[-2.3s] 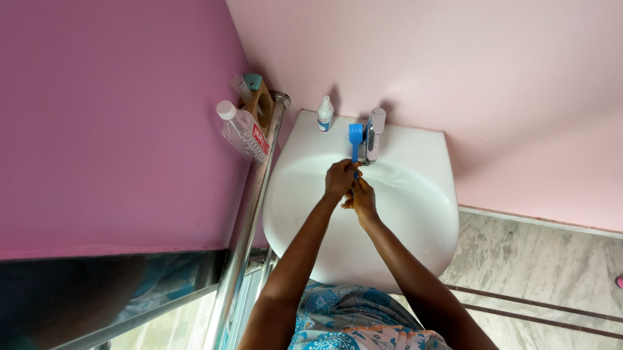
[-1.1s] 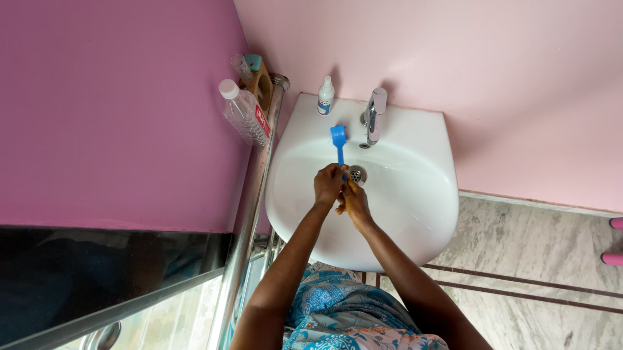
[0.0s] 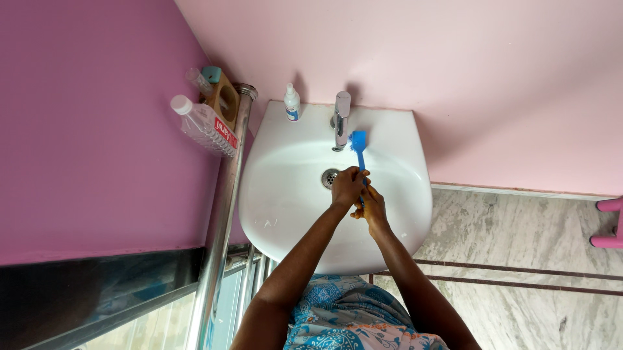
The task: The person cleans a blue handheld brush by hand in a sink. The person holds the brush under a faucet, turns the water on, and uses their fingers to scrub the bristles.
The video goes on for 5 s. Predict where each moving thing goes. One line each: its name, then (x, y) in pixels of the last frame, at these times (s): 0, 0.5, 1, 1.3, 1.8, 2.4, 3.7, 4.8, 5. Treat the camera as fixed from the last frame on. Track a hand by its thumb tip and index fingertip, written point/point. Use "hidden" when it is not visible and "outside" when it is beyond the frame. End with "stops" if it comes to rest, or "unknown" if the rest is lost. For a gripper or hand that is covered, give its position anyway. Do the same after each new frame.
blue scrub brush: (360, 157) (359, 153) (358, 153) (363, 137) (364, 144) (381, 144) (384, 145) (324, 180) (299, 189)
left hand: (364, 173)/(367, 176) (364, 165)/(365, 170) (364, 168)/(365, 171) (369, 150)/(370, 154) (370, 159)/(371, 162) (384, 162)/(385, 166) (388, 162)/(389, 165) (329, 194)/(330, 200) (308, 196)/(311, 200)
right hand: (362, 184)/(355, 194) (361, 176)/(353, 186) (362, 179)/(353, 188) (368, 163)/(359, 171) (368, 173)/(358, 179) (381, 174)/(372, 178) (384, 173)/(374, 179) (329, 206)/(322, 213) (310, 207)/(307, 219)

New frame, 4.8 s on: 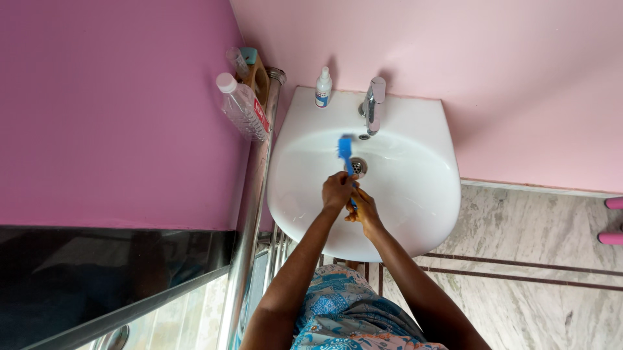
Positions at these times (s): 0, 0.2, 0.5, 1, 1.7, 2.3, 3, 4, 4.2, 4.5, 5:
blue scrub brush: (348, 162) (322, 171) (338, 176) (328, 170) (356, 158) (389, 167) (355, 190) (356, 217) (382, 221) (392, 219) (323, 201)
left hand: (353, 177)/(353, 182) (331, 179)/(333, 183) (345, 183)/(345, 190) (333, 175)/(337, 180) (359, 166)/(364, 169) (396, 173)/(397, 179) (368, 196)/(361, 204) (367, 225)/(361, 232) (393, 229)/(387, 236) (403, 229)/(397, 237) (336, 207)/(331, 216)
right hand: (353, 189)/(345, 195) (334, 189)/(330, 201) (344, 193)/(341, 203) (336, 187)/(335, 198) (368, 176)/(367, 181) (402, 185)/(401, 196) (368, 205)/(363, 220) (364, 237)/(365, 254) (390, 243)/(391, 261) (400, 242)/(400, 261) (335, 218)/(332, 234)

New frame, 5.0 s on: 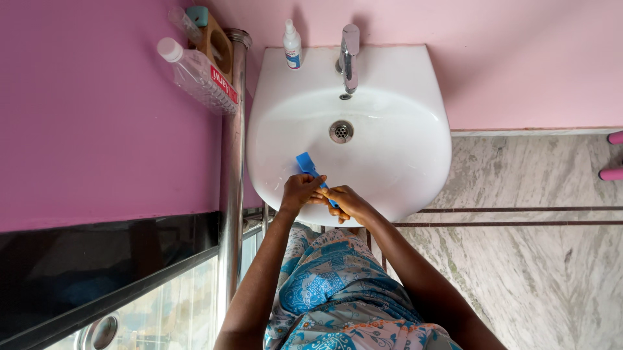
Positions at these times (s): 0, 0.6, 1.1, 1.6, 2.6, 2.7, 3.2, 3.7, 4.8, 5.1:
blue scrub brush: (311, 172) (303, 161) (326, 130) (325, 106) (381, 87) (372, 85) (399, 78) (386, 75) (395, 89) (378, 83)
left hand: (325, 177)/(321, 186) (315, 163)/(313, 174) (333, 135)/(330, 144) (338, 116)/(334, 124) (390, 101)/(385, 111) (382, 100)/(377, 109) (402, 92)/(396, 100) (394, 89)/(387, 97) (400, 108)/(393, 114) (386, 99)/(380, 106)
right hand: (324, 188)/(324, 204) (316, 173)/(326, 191) (333, 149)/(336, 162) (341, 132)/(344, 148) (388, 118)/(382, 131) (382, 114)/(375, 128) (400, 107)/(392, 116) (392, 105)/(384, 116) (394, 123)/(385, 132) (382, 114)/(376, 126)

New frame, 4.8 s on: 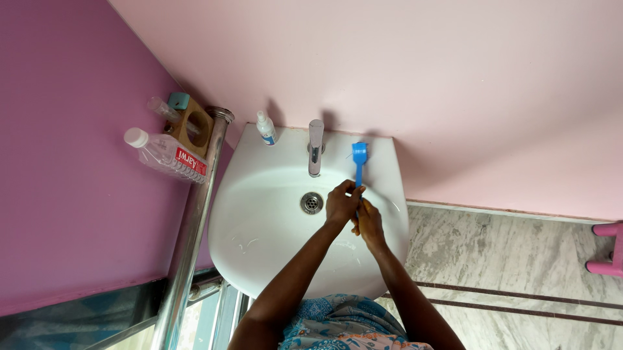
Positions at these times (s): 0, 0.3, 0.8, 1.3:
blue scrub brush: (359, 170) (344, 163) (354, 174) (357, 164)
left hand: (362, 188)/(357, 192) (350, 179)/(346, 184) (357, 193)/(352, 197) (362, 181)/(356, 184)
right hand: (358, 201)/(350, 208) (348, 191)/(342, 201) (353, 205)/(345, 212) (358, 192)/(349, 200)

